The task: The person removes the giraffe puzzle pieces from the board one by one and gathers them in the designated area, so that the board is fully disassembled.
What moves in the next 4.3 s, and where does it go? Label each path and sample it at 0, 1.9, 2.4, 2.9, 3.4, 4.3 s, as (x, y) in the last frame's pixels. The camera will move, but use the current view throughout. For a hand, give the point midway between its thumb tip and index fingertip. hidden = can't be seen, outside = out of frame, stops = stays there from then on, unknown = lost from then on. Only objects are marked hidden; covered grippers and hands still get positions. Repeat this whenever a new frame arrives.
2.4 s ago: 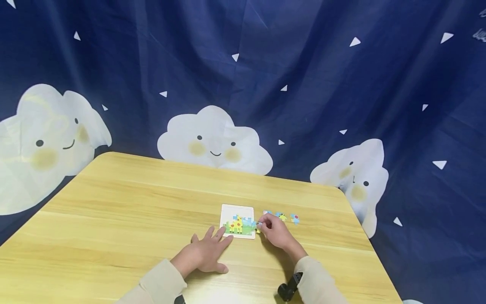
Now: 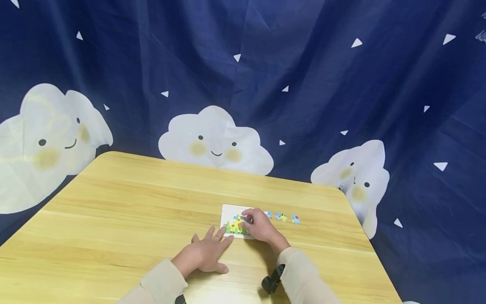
yellow giraffe-neck puzzle piece: (238, 220) (238, 221) (238, 220) (239, 218) (243, 216) (268, 217)
right hand: (240, 221) (236, 221) (236, 219) (237, 219) (242, 216) (267, 211)

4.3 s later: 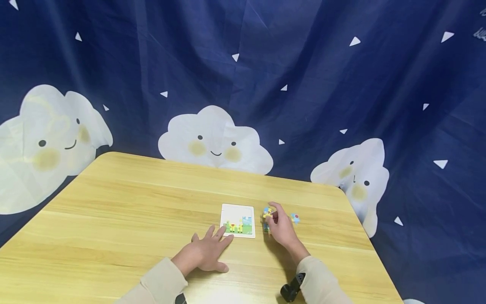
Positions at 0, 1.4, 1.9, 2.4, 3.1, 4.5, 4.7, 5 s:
yellow giraffe-neck puzzle piece: (268, 216) (282, 226) stops
right hand: (267, 211) (281, 227) (281, 228) (275, 219) (250, 221) (243, 224) stops

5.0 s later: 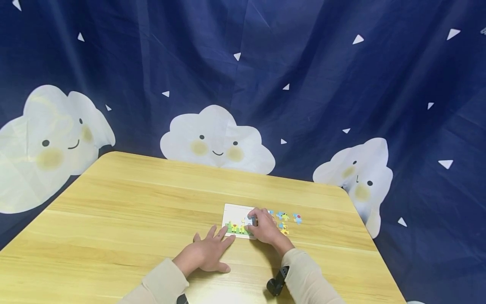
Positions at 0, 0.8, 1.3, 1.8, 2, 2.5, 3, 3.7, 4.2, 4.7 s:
light blue sky puzzle piece: (250, 221) (249, 220) (254, 219) (272, 219) (280, 219) (295, 225) (297, 230) stops
right hand: (245, 224) (244, 222) (253, 218) (272, 218) (280, 219) (294, 222) (300, 227) (297, 223) (262, 214) (237, 218)

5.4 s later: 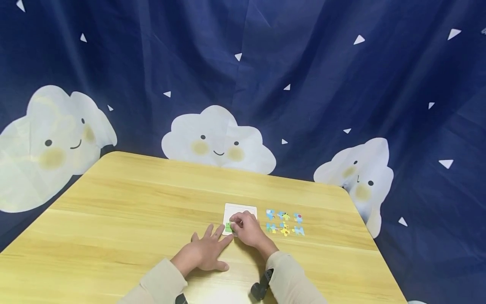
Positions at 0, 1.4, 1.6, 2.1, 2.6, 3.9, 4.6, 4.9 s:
green corner puzzle piece with yellow patch: (229, 227) (230, 225) (232, 223) (266, 233) (272, 241) hidden hidden hidden
right hand: (229, 224) (229, 223) (231, 220) (266, 228) (273, 240) (240, 228) stops

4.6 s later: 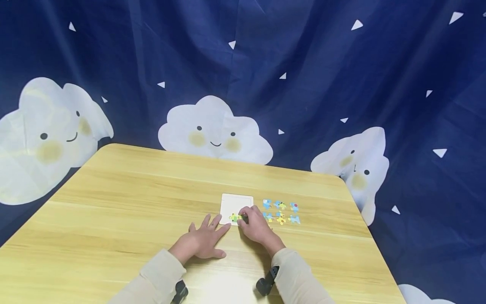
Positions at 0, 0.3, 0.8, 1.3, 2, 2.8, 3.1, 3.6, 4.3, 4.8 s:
giraffe-legs puzzle piece: (235, 218) (235, 219) (234, 219) (235, 218) (235, 218) (235, 218) (238, 216) (261, 216) (281, 231) (280, 232)
right hand: (237, 219) (237, 219) (237, 220) (237, 219) (238, 218) (238, 216) (241, 216) (263, 214) (283, 228) (283, 229)

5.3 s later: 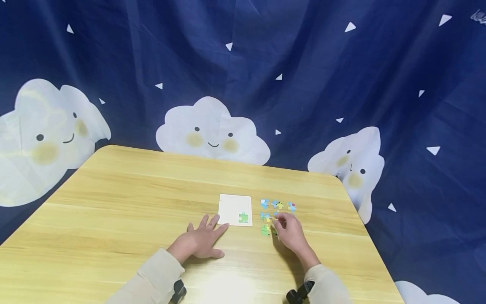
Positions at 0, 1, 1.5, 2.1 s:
green grass corner puzzle piece: (244, 218) (243, 217) (244, 215) (271, 217)
right hand: (273, 221) (241, 218) (242, 215) (270, 215)

